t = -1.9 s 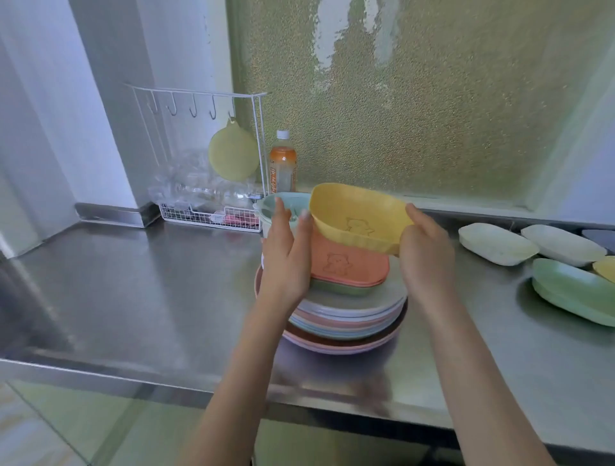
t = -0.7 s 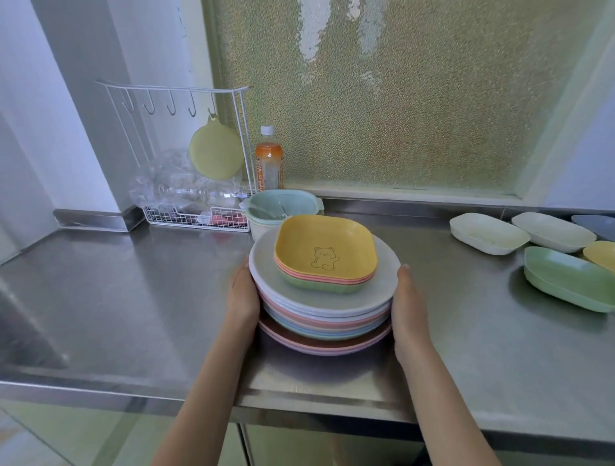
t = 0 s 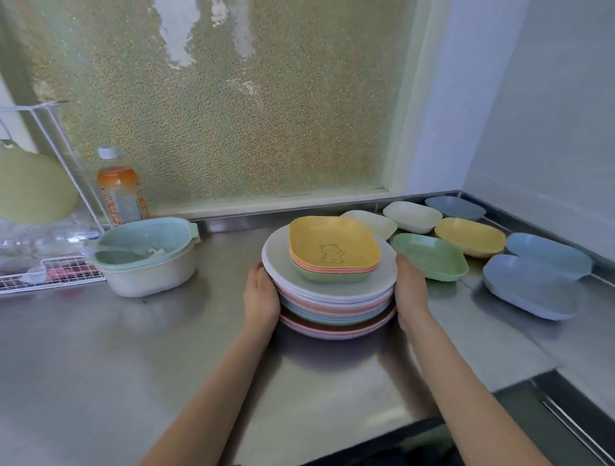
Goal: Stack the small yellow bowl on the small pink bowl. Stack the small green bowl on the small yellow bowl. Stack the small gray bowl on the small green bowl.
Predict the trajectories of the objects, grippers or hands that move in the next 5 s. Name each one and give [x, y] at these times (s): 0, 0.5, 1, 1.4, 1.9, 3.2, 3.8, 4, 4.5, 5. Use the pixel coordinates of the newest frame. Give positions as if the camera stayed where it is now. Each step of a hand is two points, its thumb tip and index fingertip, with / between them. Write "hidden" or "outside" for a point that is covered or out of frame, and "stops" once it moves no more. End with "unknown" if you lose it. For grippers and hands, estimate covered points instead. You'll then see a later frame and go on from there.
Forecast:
small green bowl: [430, 257] [430, 251] [373, 198] [344, 236] [342, 235] [338, 247] hidden hidden hidden hidden
small gray bowl: [531, 286] [531, 286] [531, 286] [531, 286] [531, 286] [339, 212] [345, 237] stops
left hand: [261, 268]/[273, 261] [271, 256]/[287, 255] [270, 257]/[287, 263] stops
right hand: [396, 257]/[382, 263] [426, 278]/[416, 271] [383, 224]/[376, 221] [351, 256]/[336, 254] [353, 250]/[339, 245] [385, 239]/[372, 234] [399, 252]/[380, 239] [376, 254]/[366, 250] [408, 226]/[398, 222] [377, 246]/[372, 240]

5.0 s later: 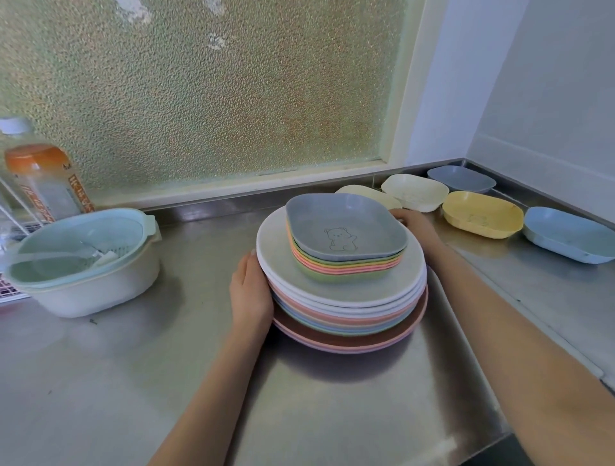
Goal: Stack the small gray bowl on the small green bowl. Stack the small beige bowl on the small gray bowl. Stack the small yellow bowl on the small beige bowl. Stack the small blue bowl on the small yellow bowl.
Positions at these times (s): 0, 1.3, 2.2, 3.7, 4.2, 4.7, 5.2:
small beige bowl: [370, 197] [344, 219] [314, 221] hidden hidden hidden hidden
small yellow bowl: [482, 214] [482, 214] [482, 214] [346, 212] [356, 217] [327, 228] hidden
small blue bowl: [570, 234] [570, 234] [593, 231] [529, 236] [502, 232] [382, 198] [354, 217]
left hand: [251, 256]/[270, 265] [252, 258]/[272, 267] [505, 255]/[513, 239] [370, 239]/[390, 236] [384, 216]/[379, 223] [295, 261]/[294, 222] [296, 274]/[295, 216]
right hand: [381, 231]/[374, 223] [391, 250]/[391, 252] [575, 260]/[569, 234] [540, 262]/[520, 247] [523, 262]/[508, 245] [399, 235]/[374, 216] [371, 255]/[348, 248]

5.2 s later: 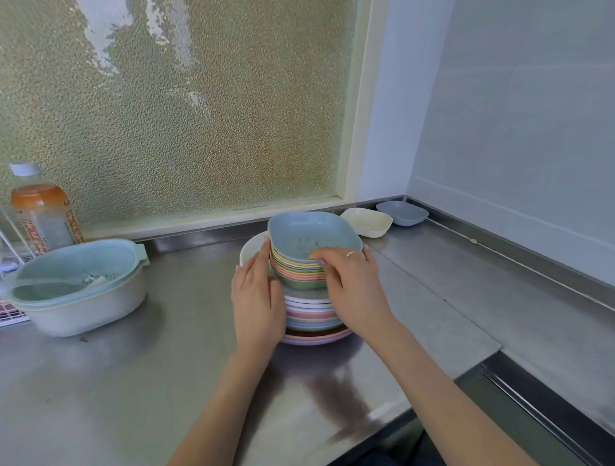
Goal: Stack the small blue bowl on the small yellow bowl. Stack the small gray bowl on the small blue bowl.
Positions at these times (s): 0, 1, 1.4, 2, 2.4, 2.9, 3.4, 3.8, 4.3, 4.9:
small gray bowl: [403, 212] [403, 212] [404, 212] [434, 239] [464, 263] [369, 209] [310, 225] [314, 234] stops
small beige bowl: [367, 222] [367, 222] [368, 220] [379, 252] [401, 270] [419, 277] [419, 277] [419, 277] [405, 278] [357, 205]
left hand: [271, 280]/[269, 237] [401, 249]/[400, 233] [387, 238]/[385, 229] [405, 268]/[405, 263] [413, 298]/[414, 291] [301, 249]/[303, 224] [265, 254]/[258, 226] [271, 266]/[277, 229] [272, 263]/[278, 236] [287, 257]/[283, 248]
right hand: [327, 262]/[310, 259] [434, 230]/[422, 215] [404, 230]/[400, 219] [437, 259]/[425, 256] [475, 290]/[459, 285] [397, 270]/[383, 258] [350, 256]/[334, 248] [354, 250]/[343, 251] [401, 304]/[388, 299] [384, 238]/[374, 225]

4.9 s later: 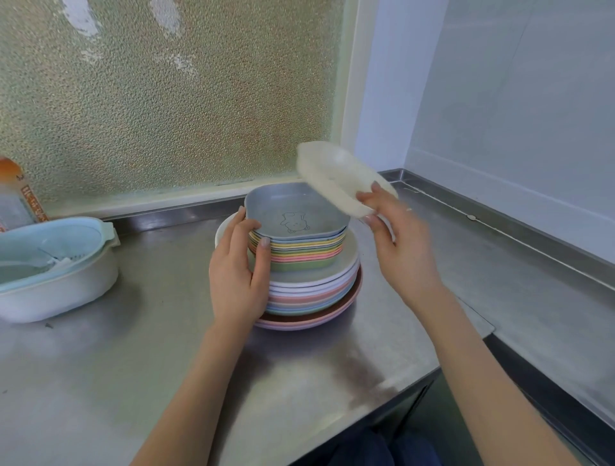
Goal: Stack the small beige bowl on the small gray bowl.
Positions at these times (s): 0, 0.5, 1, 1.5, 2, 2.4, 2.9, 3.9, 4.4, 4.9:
stack of round pastel plates: [303, 291] [303, 291] [303, 291] [303, 291] [290, 289] [229, 262] [196, 248] [178, 236] stops
small beige bowl: [344, 179] [293, 210] [296, 207] [296, 209] [296, 209] [232, 192] [203, 185] [191, 183] stops
nested small pink and green bowls: [303, 261] [303, 261] [303, 261] [303, 261] [295, 258] [232, 236] [203, 226] [198, 224] [205, 223] [196, 230]
left hand: [263, 237]/[261, 226] [260, 232]/[243, 216] [275, 226]/[262, 203] [232, 229]/[217, 207] [228, 263]/[216, 237] [166, 240]/[159, 220] [138, 232]/[130, 211] [152, 206]/[120, 183] [189, 205]/[137, 181] [136, 187]/[139, 188]
right hand: [372, 215]/[361, 200] [356, 222]/[340, 226] [337, 180]/[327, 172] [354, 192]/[340, 206] [350, 232]/[340, 228] [286, 214]/[293, 204] [258, 205]/[264, 196] [245, 172]/[242, 169] [226, 154]/[211, 164] [221, 171]/[236, 160]

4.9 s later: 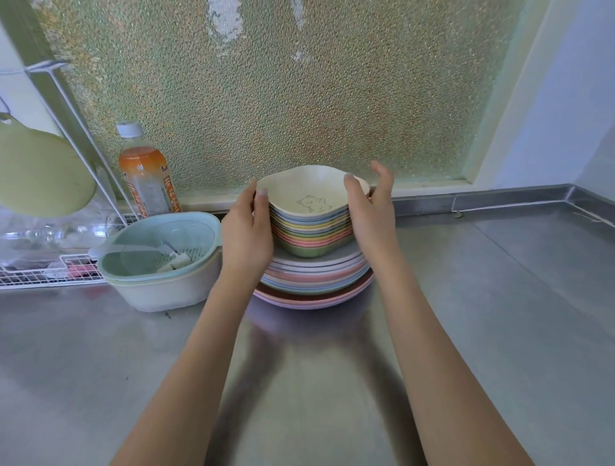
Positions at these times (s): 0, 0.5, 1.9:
left hand: [258, 189]/[259, 189] [313, 240]/[278, 183] [311, 239]/[280, 177]
right hand: [349, 178]/[364, 165] [334, 169]/[349, 182] [342, 173]/[338, 179]

